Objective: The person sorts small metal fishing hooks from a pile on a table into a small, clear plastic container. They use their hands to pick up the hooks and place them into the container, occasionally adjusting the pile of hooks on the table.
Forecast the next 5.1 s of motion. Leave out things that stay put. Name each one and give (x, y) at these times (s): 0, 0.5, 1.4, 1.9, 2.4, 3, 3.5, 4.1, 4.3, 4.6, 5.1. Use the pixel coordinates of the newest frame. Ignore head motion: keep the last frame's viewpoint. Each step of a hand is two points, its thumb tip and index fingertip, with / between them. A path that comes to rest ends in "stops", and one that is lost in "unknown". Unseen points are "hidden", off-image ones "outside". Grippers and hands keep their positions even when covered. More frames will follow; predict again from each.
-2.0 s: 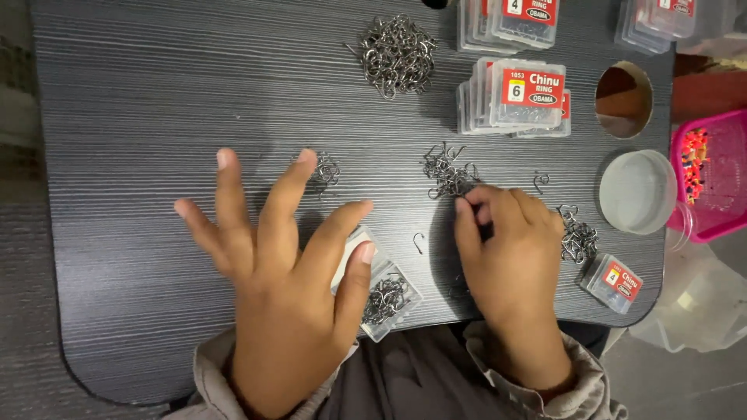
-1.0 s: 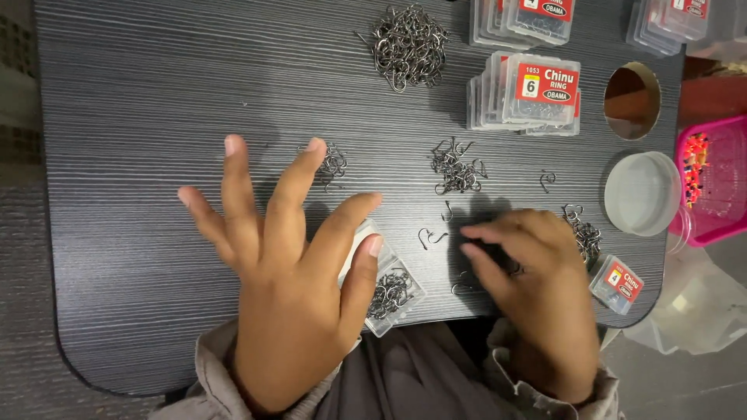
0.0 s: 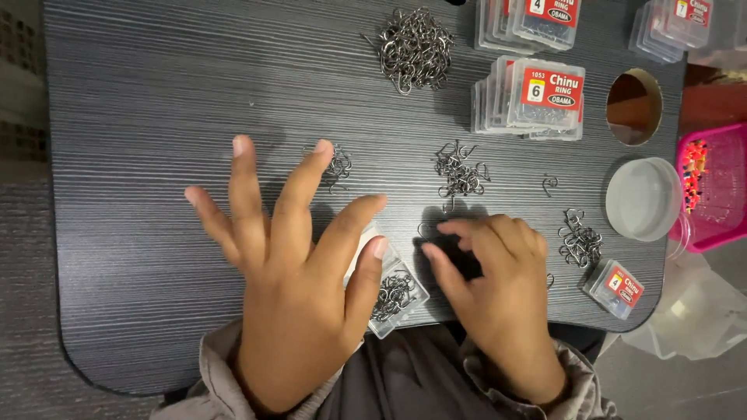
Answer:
small pile of fishing hooks: (460, 171) (460, 171) (460, 171) (433, 202) (443, 218) (446, 217) (443, 216) (443, 216) (441, 205) (442, 195) (442, 195)
left hand: (377, 238)/(384, 209) (377, 238)/(384, 210) (377, 255)/(385, 220) (376, 258)/(386, 223) (377, 256)/(386, 223) (376, 258)/(385, 222) (377, 256)/(387, 222) (380, 255)/(389, 220) (380, 252)/(390, 218) (379, 248)/(387, 219) (384, 244)/(389, 214)
right hand: (430, 250)/(442, 237) (446, 245)/(452, 239) (473, 234)/(481, 207) (440, 233)/(442, 227) (484, 183)/(479, 147) (480, 206)/(480, 197) (481, 232)/(484, 230) (436, 273)/(439, 266) (438, 241)/(437, 224) (434, 250)/(441, 239) (423, 268)/(426, 257)

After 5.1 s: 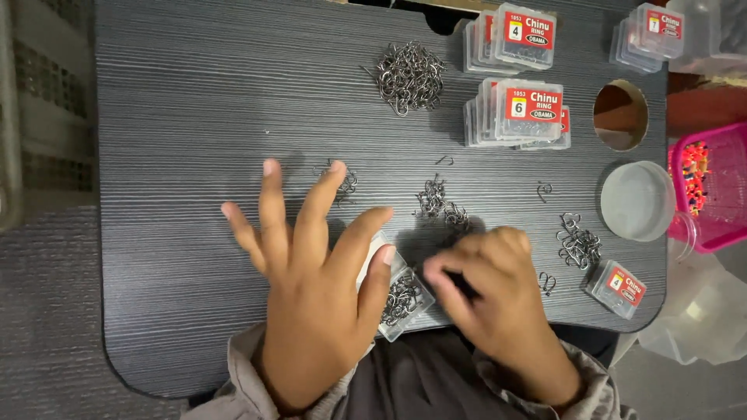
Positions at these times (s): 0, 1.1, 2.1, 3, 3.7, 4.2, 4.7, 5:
metal fishing hook: hidden (464, 242) (427, 247) (437, 255) (428, 272) hidden hidden hidden
right hand: (426, 271)/(429, 261) (481, 238)/(473, 239) (467, 234)/(467, 228) (458, 267)/(449, 258) (439, 281)/(435, 267) (428, 286)/(434, 277) (484, 226)/(486, 206) (487, 227)/(489, 223)

